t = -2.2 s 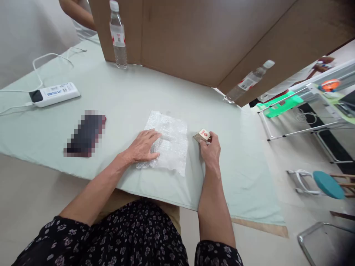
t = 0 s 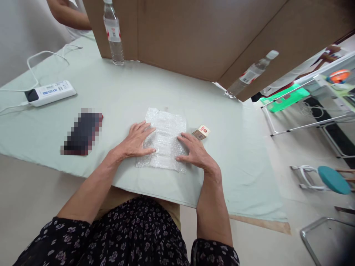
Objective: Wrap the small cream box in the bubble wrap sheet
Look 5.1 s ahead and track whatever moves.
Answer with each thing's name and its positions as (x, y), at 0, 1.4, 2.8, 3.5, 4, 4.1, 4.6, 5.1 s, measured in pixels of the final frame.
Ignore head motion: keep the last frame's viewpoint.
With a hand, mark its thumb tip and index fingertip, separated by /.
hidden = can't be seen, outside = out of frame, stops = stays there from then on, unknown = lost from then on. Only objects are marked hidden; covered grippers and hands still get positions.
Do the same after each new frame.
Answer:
small cream box: (201, 133) (200, 134) (166, 140) stops
clear bubble wrap sheet: (164, 139) (164, 139) (164, 139) (164, 139) (164, 139) (164, 139) (166, 133) (167, 128)
left hand: (154, 150)/(155, 130) (156, 154)/(162, 143) (156, 154)/(162, 131) (155, 154)/(163, 132) (155, 150)/(161, 135) (154, 147)/(160, 134) (158, 154)/(159, 144) (163, 138)/(160, 139)
right hand: (175, 158)/(176, 137) (200, 134)/(198, 128) (167, 146)/(166, 131) (167, 145)/(167, 130) (169, 168)/(167, 154) (168, 172)/(165, 165) (178, 149)/(173, 150) (172, 139)/(175, 140)

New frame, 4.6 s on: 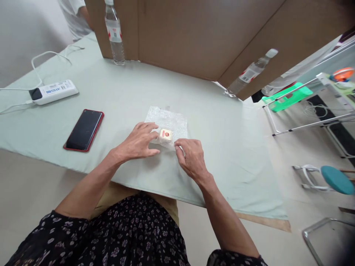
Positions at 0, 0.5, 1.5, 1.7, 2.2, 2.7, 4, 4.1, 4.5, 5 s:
small cream box: (165, 136) (167, 135) (167, 139) (167, 139) (166, 139) (162, 138) hidden hidden hidden (172, 140)
clear bubble wrap sheet: (165, 131) (167, 126) (168, 131) (169, 131) (168, 132) (169, 131) (171, 128) (173, 128) (175, 129) (176, 133)
left hand: (157, 150)/(159, 142) (162, 135)/(159, 136) (163, 134)/(158, 136) (163, 134)/(158, 135) (163, 134)/(157, 136) (157, 135)/(155, 130) (156, 134)/(153, 133) (160, 134)/(159, 132) (165, 140)/(167, 138) (166, 139)/(168, 136)
right hand: (177, 146)/(172, 147) (172, 136)/(174, 138) (172, 139)/(175, 141) (173, 139)/(174, 139) (183, 136)/(182, 134) (162, 145)/(161, 137) (162, 145)/(158, 138) (162, 146)/(159, 137) (172, 146)/(167, 139) (182, 141)/(191, 133)

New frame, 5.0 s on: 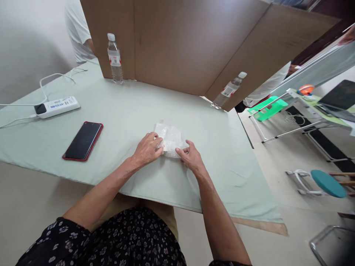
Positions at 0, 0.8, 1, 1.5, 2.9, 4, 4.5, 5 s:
clear bubble wrap sheet: (170, 141) (164, 135) (163, 134) (162, 133) (162, 138) (162, 143) (160, 148) (162, 145)
left hand: (160, 146)/(162, 143) (161, 147)/(161, 148) (161, 147)/(163, 144) (159, 145)/(161, 133) (157, 145)/(160, 132) (158, 144)/(161, 138) (162, 147)/(157, 143) (164, 150)/(162, 145)
right hand: (176, 148)/(184, 141) (165, 140)/(173, 129) (163, 141)/(170, 129) (165, 149)/(160, 134) (162, 133)/(167, 135) (163, 141)/(161, 142) (160, 158)/(159, 144) (164, 145)/(163, 148)

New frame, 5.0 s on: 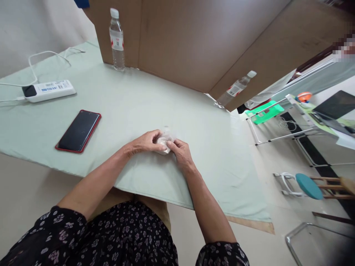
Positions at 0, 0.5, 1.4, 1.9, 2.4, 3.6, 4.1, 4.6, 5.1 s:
small cream box: (164, 144) (164, 142) (159, 152) (159, 150) (161, 149) stops
clear bubble wrap sheet: (164, 141) (165, 140) (159, 148) (160, 147) (161, 146) (162, 147) (161, 146) stops
left hand: (166, 147)/(164, 141) (166, 144)/(165, 134) (161, 134)/(158, 141) (167, 136)/(163, 142) (163, 147)/(163, 130) (163, 144)/(166, 136) (161, 141)/(165, 139) (160, 141)/(162, 142) (160, 140)/(161, 142)
right hand: (166, 141)/(165, 145) (164, 151)/(171, 132) (157, 152)/(159, 137) (160, 147)/(166, 133) (169, 141)/(170, 134) (168, 136)/(167, 138) (165, 136)/(165, 137) (164, 140)/(161, 141) (164, 140)/(160, 142)

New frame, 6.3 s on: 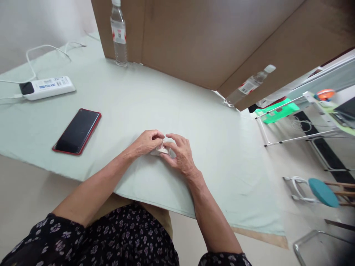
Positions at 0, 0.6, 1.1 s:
right hand: (161, 153)/(162, 146) (171, 151)/(176, 134) (160, 155)/(164, 137)

